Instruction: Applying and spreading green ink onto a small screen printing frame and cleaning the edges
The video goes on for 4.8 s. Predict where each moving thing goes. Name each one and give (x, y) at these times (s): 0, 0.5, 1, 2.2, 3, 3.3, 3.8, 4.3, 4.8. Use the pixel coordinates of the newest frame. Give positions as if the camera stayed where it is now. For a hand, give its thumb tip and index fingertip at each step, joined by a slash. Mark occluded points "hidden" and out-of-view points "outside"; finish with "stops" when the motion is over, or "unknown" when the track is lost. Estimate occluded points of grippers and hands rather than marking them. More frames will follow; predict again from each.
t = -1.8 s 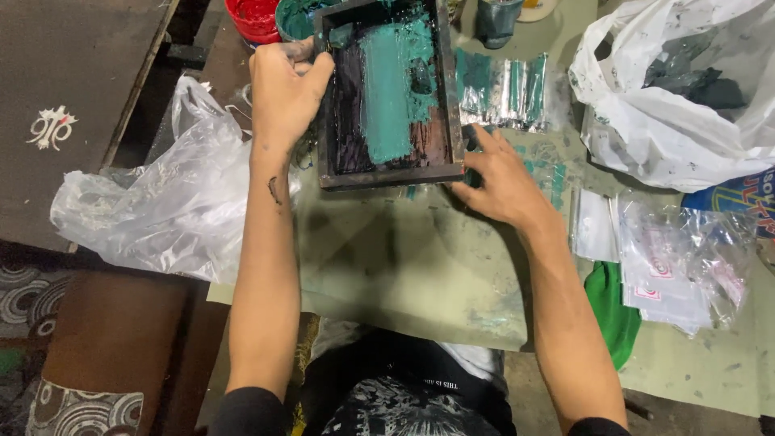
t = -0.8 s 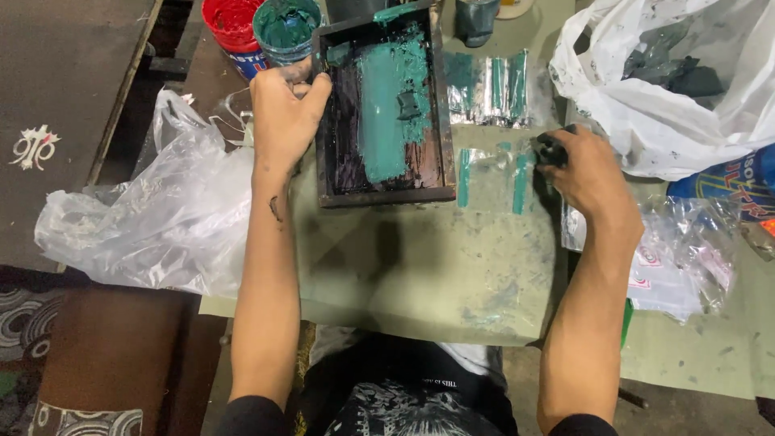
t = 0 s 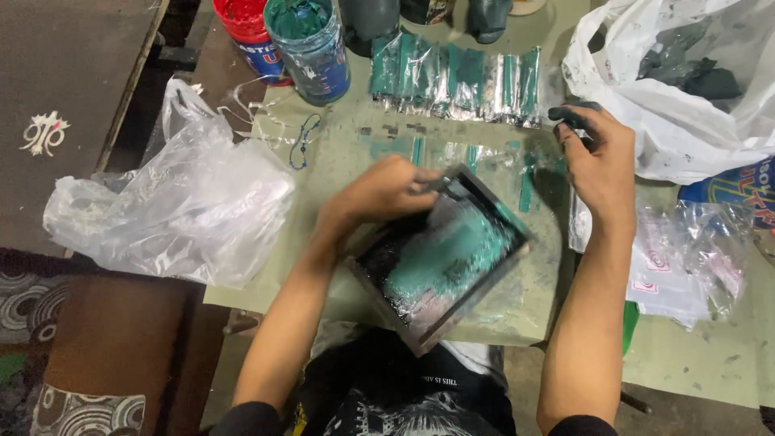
wooden screen printing frame: (438, 258) (451, 267) stops
clear plastic sheet with green stripes: (475, 167) (475, 167) (461, 169) (465, 78) (480, 82) stops
left hand: (432, 198)/(441, 195) (464, 210)/(451, 198) (377, 146)/(390, 118) (367, 56)/(388, 44) (393, 48)/(397, 30) outside/(425, 41) (388, 53)/(413, 104) (468, 97)/(451, 155) (551, 154)/(546, 156)
right hand: (564, 126)/(552, 114) (529, 144)/(517, 123) (518, 162)/(514, 132) (530, 68)/(531, 35) (597, 15)/outside outside (656, 70)/(677, 36) (635, 148)/(643, 126) (648, 181)/(661, 158)

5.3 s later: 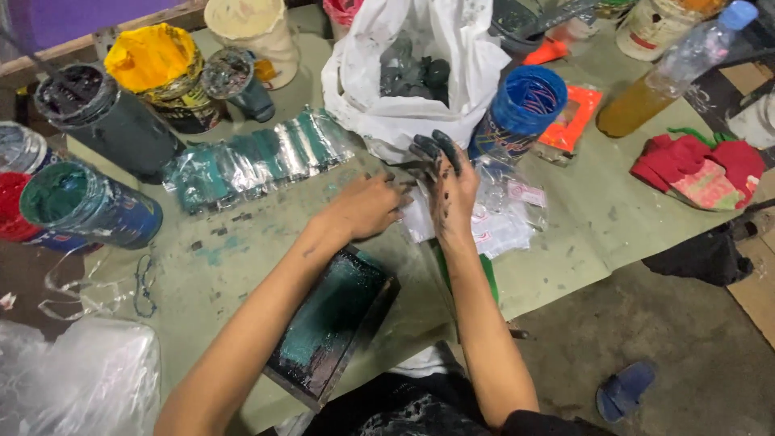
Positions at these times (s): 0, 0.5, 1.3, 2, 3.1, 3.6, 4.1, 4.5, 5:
blank clear plastic sheet: hidden hidden (396, 163) (308, 133) (283, 160) (108, 140) (223, 176) (247, 197) (275, 204)
stack of clear plastic sheets: (420, 213) (420, 213) (411, 200) (384, 210) (341, 226) stops
left hand: (404, 217)/(401, 209) (398, 205)/(391, 203) (370, 173)/(365, 131) (300, 144)/(275, 107) (187, 142)/(127, 129) (73, 144)/(16, 126) (193, 157)/(131, 108) (223, 177)/(164, 113) (231, 227)/(200, 179)
right hand: (439, 150)/(437, 136) (450, 151)/(443, 139) (447, 148)/(438, 138) (377, 188)/(381, 145) (424, 118)/(395, 96) (422, 145)/(441, 158) (345, 92)/(323, 90) (265, 117)/(262, 140) (324, 102)/(326, 113)

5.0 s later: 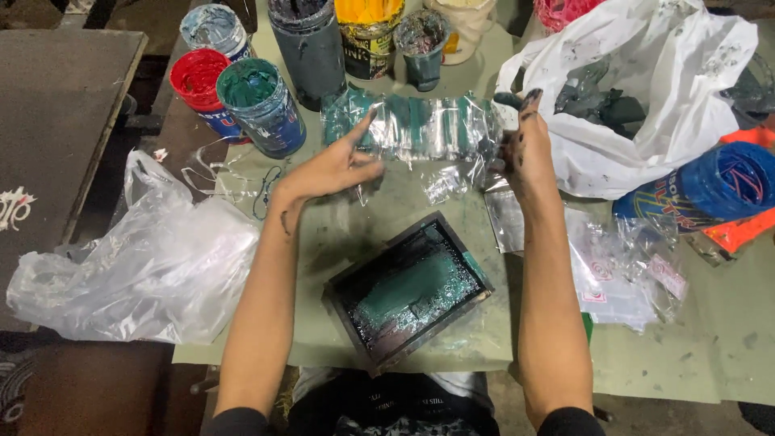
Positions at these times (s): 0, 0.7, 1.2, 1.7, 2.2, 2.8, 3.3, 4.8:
blank clear plastic sheet: (426, 167) (399, 184) (404, 188) (409, 188) (415, 187) (414, 186) (414, 186) (421, 181)
stack of clear plastic sheets: (506, 218) (506, 218) (549, 231) (520, 229) (562, 233) (561, 228) (523, 220) (523, 220)
left hand: (383, 170)/(371, 114) (337, 173)/(329, 140) (333, 140)/(328, 124) (403, 182)/(410, 159) (409, 180)/(415, 157) (410, 180)/(418, 156) (404, 177)/(411, 153) (412, 232)/(422, 201)
right hand: (527, 92)/(510, 103) (484, 155)/(479, 160) (512, 197)/(517, 204) (463, 177)/(457, 171) (545, 224)/(568, 242) (564, 212)/(555, 209) (593, 148)/(598, 124) (484, 181)/(469, 166)

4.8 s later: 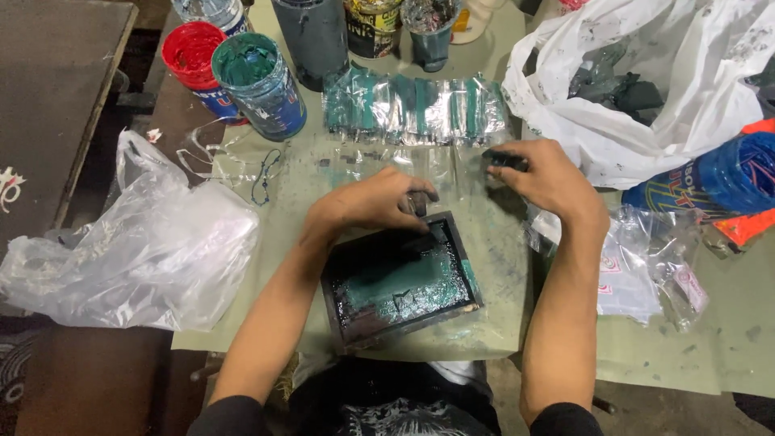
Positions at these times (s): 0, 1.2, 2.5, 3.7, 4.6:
wooden screen printing frame: (401, 283) (399, 282) (399, 282) (399, 282) (479, 208)
blank clear plastic sheet: (430, 172) (413, 178) (415, 183) (397, 185) (412, 215)
left hand: (421, 226)/(431, 193) (354, 155)/(346, 141) (334, 171)/(341, 134) (345, 155)/(347, 129) (423, 171)/(429, 162)
right hand: (496, 173)/(481, 157) (498, 173)/(493, 139) (503, 214)/(504, 158) (453, 205)/(432, 183) (519, 173)/(508, 152)

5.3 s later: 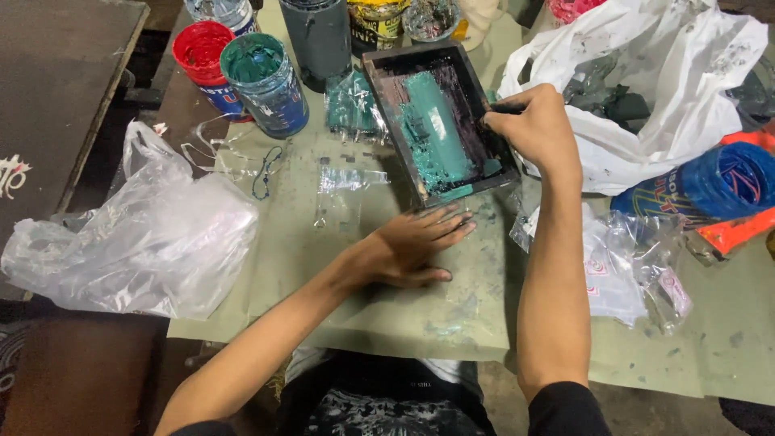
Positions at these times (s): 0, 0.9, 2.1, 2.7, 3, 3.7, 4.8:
wooden screen printing frame: (440, 124) (444, 124) (441, 121) (439, 131) (431, 170) (431, 184) (414, 99)
small ink-covered squeegee: (418, 139) (418, 139) (422, 125) (464, 111) hidden hidden (342, 82)
left hand: (452, 279)/(473, 229) (408, 200)/(419, 171) (387, 122)/(387, 93) (391, 123)/(389, 98) (393, 139)/(400, 126) (350, 96)/(361, 117) (348, 104)/(315, 83)
right hand: (492, 119)/(492, 113) (497, 124)/(499, 121) (431, 144)/(425, 120) (457, 115)/(476, 86) (503, 114)/(514, 102) (466, 123)/(469, 114) (496, 96)/(506, 98)

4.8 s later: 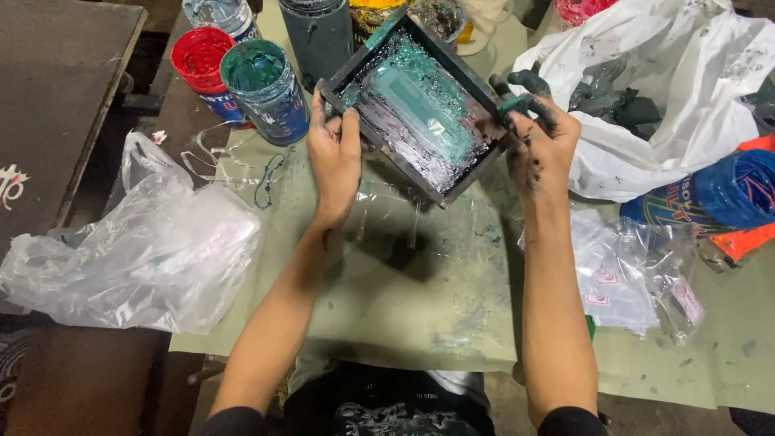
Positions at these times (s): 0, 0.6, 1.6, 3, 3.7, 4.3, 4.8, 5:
wooden screen printing frame: (418, 107) (399, 117) (342, 120) (341, 179) (366, 203) (362, 210) (359, 214) (358, 215)
left hand: (349, 112)/(316, 90) (332, 99)/(312, 86) (286, 94)/(276, 73) (288, 150)/(282, 129) (328, 174)/(323, 166) (326, 180)/(321, 164) (324, 184)/(318, 171) (325, 185)/(319, 172)
right hand: (503, 104)/(514, 105) (466, 144)/(465, 135) (423, 151)/(418, 144) (407, 150)/(406, 139) (418, 147)/(418, 143) (405, 165)/(405, 159) (409, 173)/(405, 164) (407, 168)/(401, 158)

